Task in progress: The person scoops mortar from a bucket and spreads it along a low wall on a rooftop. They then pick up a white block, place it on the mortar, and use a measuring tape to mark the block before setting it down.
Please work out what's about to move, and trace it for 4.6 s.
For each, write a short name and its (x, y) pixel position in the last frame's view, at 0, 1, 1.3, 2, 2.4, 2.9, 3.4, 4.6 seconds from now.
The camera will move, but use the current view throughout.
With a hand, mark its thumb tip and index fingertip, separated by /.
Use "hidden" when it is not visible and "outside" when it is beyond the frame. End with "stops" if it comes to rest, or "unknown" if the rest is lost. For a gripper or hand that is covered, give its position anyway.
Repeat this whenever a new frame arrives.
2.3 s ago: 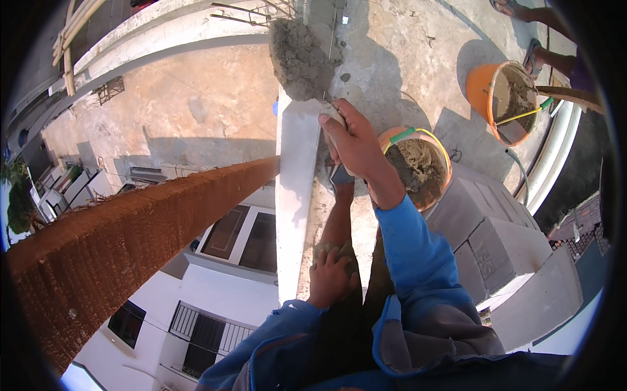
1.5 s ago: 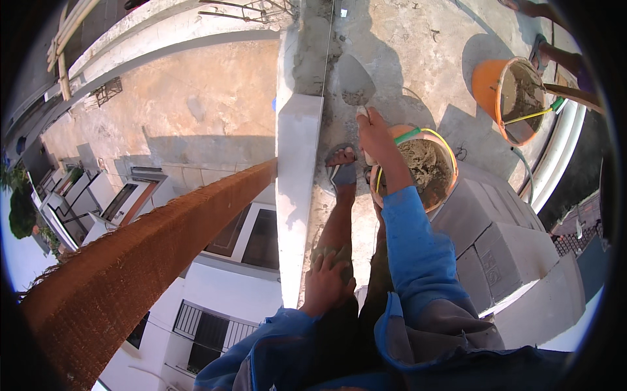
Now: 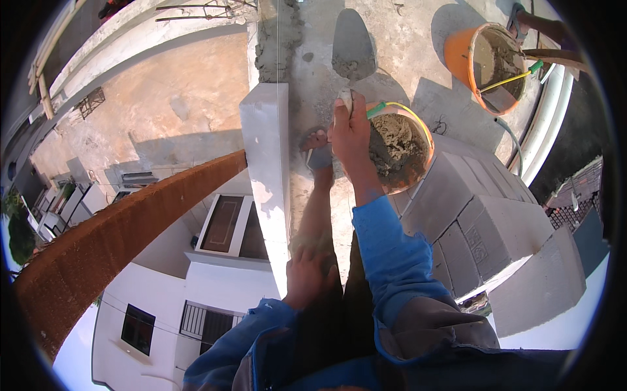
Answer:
steel trowel with wooden handle: (351, 70) (434, 155) (497, 125) (497, 95) (473, 133) (478, 70) (446, 107) (398, 135)
larger orange bucket of wet mortar: (486, 66) (486, 66) (486, 66) (476, 76) (468, 82) (456, 77) stops
left hand: (334, 269)/(326, 253) (313, 266)/(310, 248) (313, 263)/(310, 244) (338, 266)/(332, 252) (350, 264)/(336, 249) (354, 266)/(344, 250) (358, 266)/(348, 251) (348, 267)/(342, 251)
right hand: (339, 101)/(339, 102) (410, 179)/(418, 174) (468, 135)/(474, 136) (498, 74)/(486, 70) (466, 132)/(458, 132) (495, 95)/(495, 92) (450, 127)/(454, 117) (404, 139)/(391, 119)

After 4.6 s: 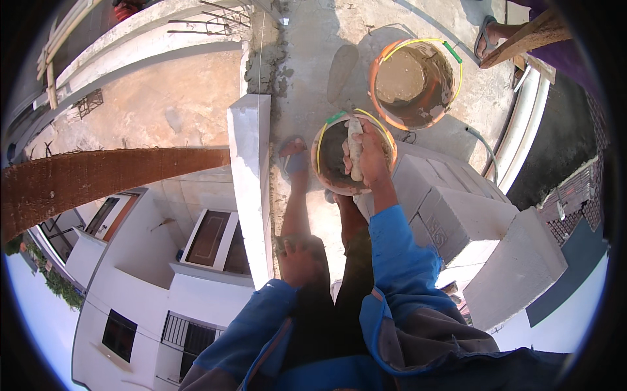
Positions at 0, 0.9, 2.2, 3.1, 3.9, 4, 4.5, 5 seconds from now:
steel trowel with wooden handle: (353, 132) (242, 62) (240, 100) (236, 90) (381, 105) (389, 96) (384, 114) (358, 135)
left hand: (319, 262)/(313, 247) (293, 254)/(288, 240) (299, 253)/(296, 239) (304, 250)/(300, 238) (314, 263)/(306, 249) (318, 259)/(312, 245) (311, 261)/(304, 248) (314, 257)/(309, 242)
right hand: (357, 134)/(347, 120) (247, 57)/(238, 59) (246, 98)/(239, 98) (243, 92)/(233, 96) (382, 126)/(383, 124) (384, 112)/(384, 114) (374, 99)/(368, 103) (353, 131)/(343, 124)

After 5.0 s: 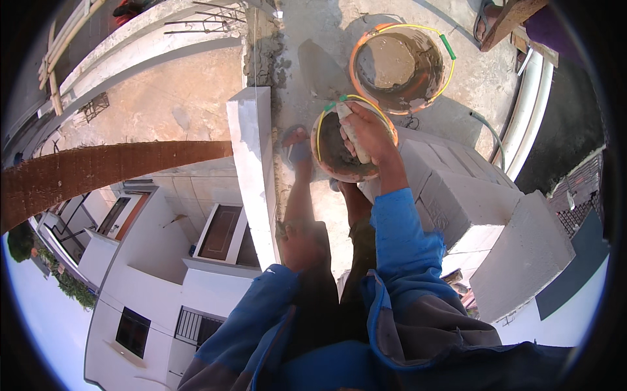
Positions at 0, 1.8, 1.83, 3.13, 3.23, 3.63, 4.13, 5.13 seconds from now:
steel trowel with wooden handle: (347, 119) (332, 143) (346, 133) (388, 86) stops
white concrete block: (522, 252) (522, 252) (522, 252) (531, 250) (529, 266) (431, 265) (292, 216) (99, 79)
left hand: (318, 245)/(312, 230) (302, 251)/(298, 236) (302, 251)/(298, 235) (221, 264)/(213, 250) (236, 268)/(226, 250) (381, 320)/(360, 244) (302, 336)/(207, 250) (97, 109)/(66, 109)
right hand: (344, 116)/(335, 111) (325, 178)/(331, 158) (341, 169)/(349, 149) (501, 289)/(539, 266) (502, 305)/(544, 277) (485, 331)/(510, 229) (390, 222)/(342, 161) (354, 203)/(361, 185)

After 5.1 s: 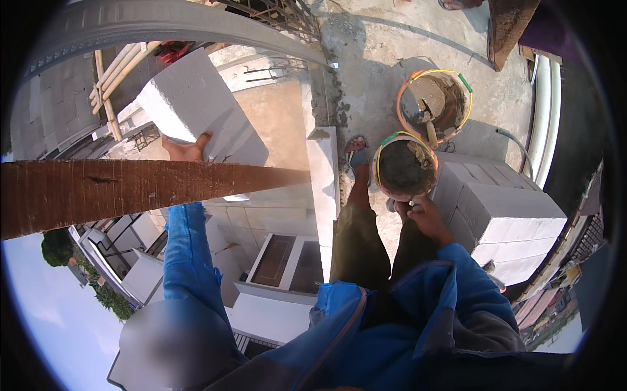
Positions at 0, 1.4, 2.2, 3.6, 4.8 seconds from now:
white concrete block: (201, 109) (272, 97) (279, 99) (253, 97) (280, 96)
left hand: (211, 134)/(173, 129) (280, 92)/(252, 84) (287, 84)/(265, 82) (263, 99)/(236, 79) (294, 87)/(261, 79)
right hand: (408, 213)/(412, 201) (391, 219)/(395, 211) (390, 217)/(394, 209) stops

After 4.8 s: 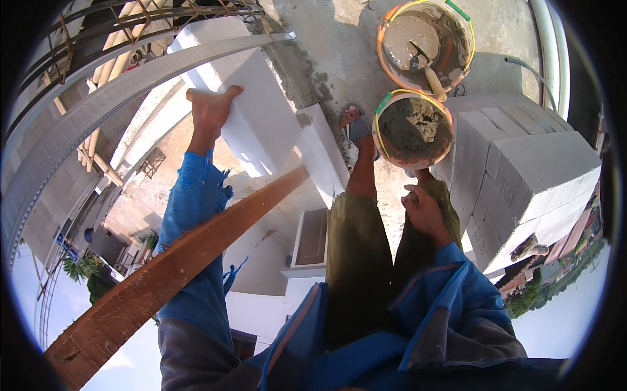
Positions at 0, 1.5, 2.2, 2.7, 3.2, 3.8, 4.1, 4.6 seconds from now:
white concrete block: (240, 98) (263, 307) (516, 271) (561, 183) (562, 192) (557, 192) (557, 192) (562, 199)
left hand: (242, 87)/(205, 93) (284, 324)/(244, 317) (504, 335)/(534, 342) (564, 254)/(600, 221) (541, 271)/(579, 250) (325, 304)/(310, 296) (517, 306)/(548, 301) (556, 262)/(596, 235)
right hand: (405, 200)/(407, 190) (464, 288)/(468, 263) (460, 287)/(463, 281) (428, 290)/(429, 283) (449, 279)/(449, 273) (513, 243)/(516, 232) (457, 268)/(457, 258) (412, 296)/(410, 293)

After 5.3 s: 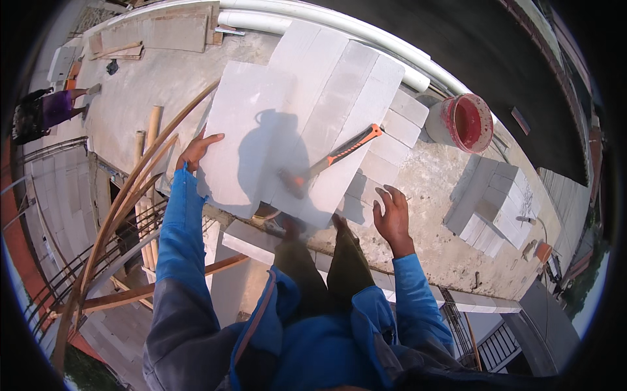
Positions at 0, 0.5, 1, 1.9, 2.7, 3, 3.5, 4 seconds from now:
white concrete block: (245, 135) (273, 142) (282, 139) (285, 136) (259, 152) (255, 165) stops
hammer with orange and black handle: (331, 159) (344, 174) (387, 97) (358, 77) (365, 71) (362, 86) stops
left hand: (222, 137)/(217, 124) (250, 132)/(243, 117) (255, 136)/(234, 129) (254, 148)/(233, 132) (298, 191)/(280, 171) (288, 289)/(284, 285) (269, 296)/(274, 296) (222, 315)/(234, 319)
right hand: (377, 207)/(377, 192) (342, 180)/(335, 173) (387, 110)/(389, 96) (354, 89)/(358, 78) (360, 81)/(368, 65) (376, 147)/(380, 133) (369, 199)/(372, 190) (332, 199)/(334, 187)

